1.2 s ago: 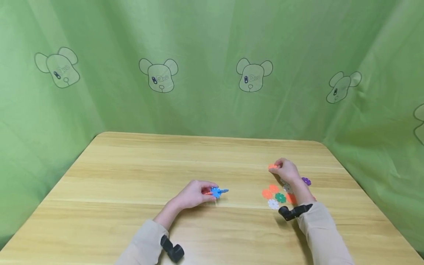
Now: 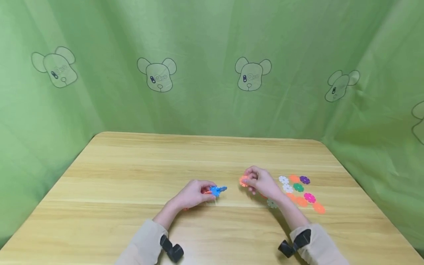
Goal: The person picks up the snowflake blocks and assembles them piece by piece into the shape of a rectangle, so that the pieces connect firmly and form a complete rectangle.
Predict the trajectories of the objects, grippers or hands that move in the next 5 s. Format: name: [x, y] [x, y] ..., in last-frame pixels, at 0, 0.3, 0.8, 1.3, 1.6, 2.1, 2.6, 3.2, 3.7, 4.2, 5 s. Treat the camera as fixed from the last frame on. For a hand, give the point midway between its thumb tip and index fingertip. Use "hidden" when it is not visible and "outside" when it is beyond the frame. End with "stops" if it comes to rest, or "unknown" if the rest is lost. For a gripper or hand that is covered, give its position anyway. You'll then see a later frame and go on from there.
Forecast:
multicolored snowflake block chain: [215, 191] [216, 192] [216, 190] [216, 191] [217, 191] [215, 191] [208, 191] [207, 196] [205, 192] [204, 190] [204, 188]
orange snowflake block: [244, 180] [236, 186] [232, 186] [231, 186] [232, 186] [229, 186] [220, 186] [216, 182] [210, 177] [208, 175] [206, 171]
left hand: [227, 192] [227, 192] [227, 191] [228, 191] [229, 191] [228, 191] [229, 186] [227, 180] [222, 175] [220, 173] [217, 170]
right hand: [252, 178] [245, 183] [241, 183] [240, 183] [240, 183] [238, 183] [231, 184] [232, 182] [253, 177] [275, 180] [275, 191]

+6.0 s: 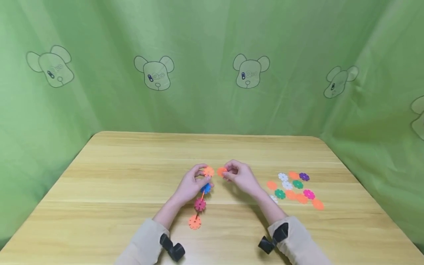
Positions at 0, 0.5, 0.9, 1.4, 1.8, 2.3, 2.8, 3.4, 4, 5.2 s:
orange snowflake block: [272, 185] [272, 185] [272, 185] [272, 185] [272, 185] [272, 185] [272, 185] [273, 184] [264, 183] [227, 178]
right hand: [233, 172] [229, 174] [227, 176] [228, 176] [229, 176] [252, 175] [277, 175] [281, 184] [272, 181] [236, 175]

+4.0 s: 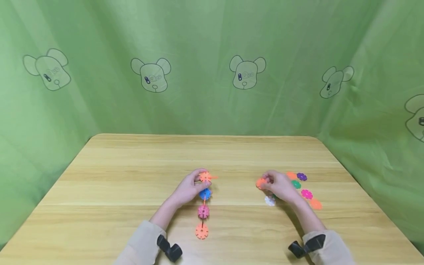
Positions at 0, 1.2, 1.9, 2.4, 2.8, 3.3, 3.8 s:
orange snowflake block: [262, 183] [224, 179] [223, 178] [222, 177] [223, 177] [221, 177] [218, 179]
right hand: [270, 181] [234, 175] [233, 175] [233, 175] [233, 175] [232, 176] [230, 177]

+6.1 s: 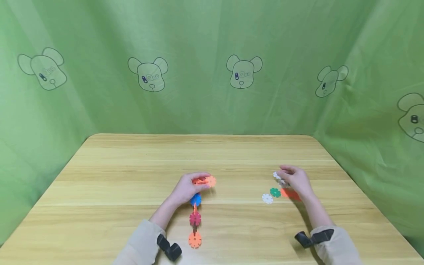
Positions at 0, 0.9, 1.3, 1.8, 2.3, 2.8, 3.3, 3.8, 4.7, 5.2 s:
white snowflake block: [277, 175] [279, 175] [272, 172] [246, 176] [226, 179] [221, 179] stops
right hand: [288, 168] [287, 175] [280, 173] [255, 175] [236, 178] [230, 179] [229, 180] [229, 182] [251, 174] [286, 167]

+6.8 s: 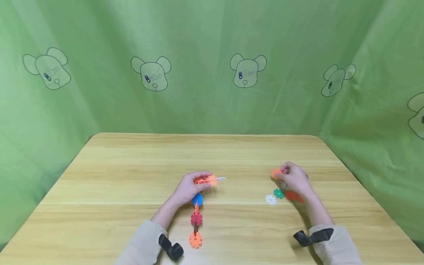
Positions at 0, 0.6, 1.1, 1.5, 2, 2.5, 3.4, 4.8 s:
multicolored snowflake block chain: [197, 200] [197, 199] [197, 199] [197, 200] [197, 200] [198, 201] [197, 203] [192, 211]
orange snowflake block: [213, 180] [213, 180] [213, 180] [212, 180] [212, 180] [212, 182] [213, 184] [199, 183]
white snowflake block: [221, 178] [221, 178] [221, 178] [221, 179] [221, 179] [221, 180] [221, 181] [204, 182]
orange snowflake block: [277, 174] [249, 177] [234, 177] [230, 178] [229, 179] [229, 180] [231, 181] [212, 180]
right hand: [287, 172] [258, 176] [243, 175] [240, 175] [238, 177] [238, 178] [239, 179] [224, 179]

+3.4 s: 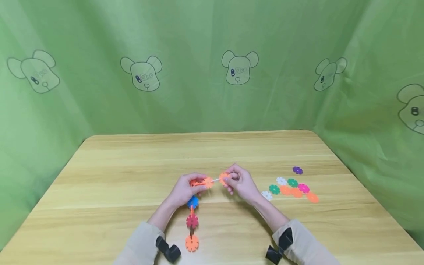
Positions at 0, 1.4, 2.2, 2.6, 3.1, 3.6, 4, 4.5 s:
multicolored snowflake block chain: [193, 202] [188, 211] stops
orange snowflake block: [194, 183] hidden hidden [194, 191] stops
orange snowflake block: [208, 183] [194, 182] stops
white snowflake block: [216, 180] [199, 181] stops
orange snowflake block: [225, 179] [207, 179] [203, 177] stops
purple snowflake block: [297, 170] [297, 170] [297, 170] [297, 170] [297, 170] [297, 169] [295, 169] [275, 165]
left hand: [218, 182] [216, 177] [213, 175] stops
right hand: [234, 176] [220, 178] [255, 171] [289, 164] [309, 164] [306, 169] [305, 168] [286, 163]

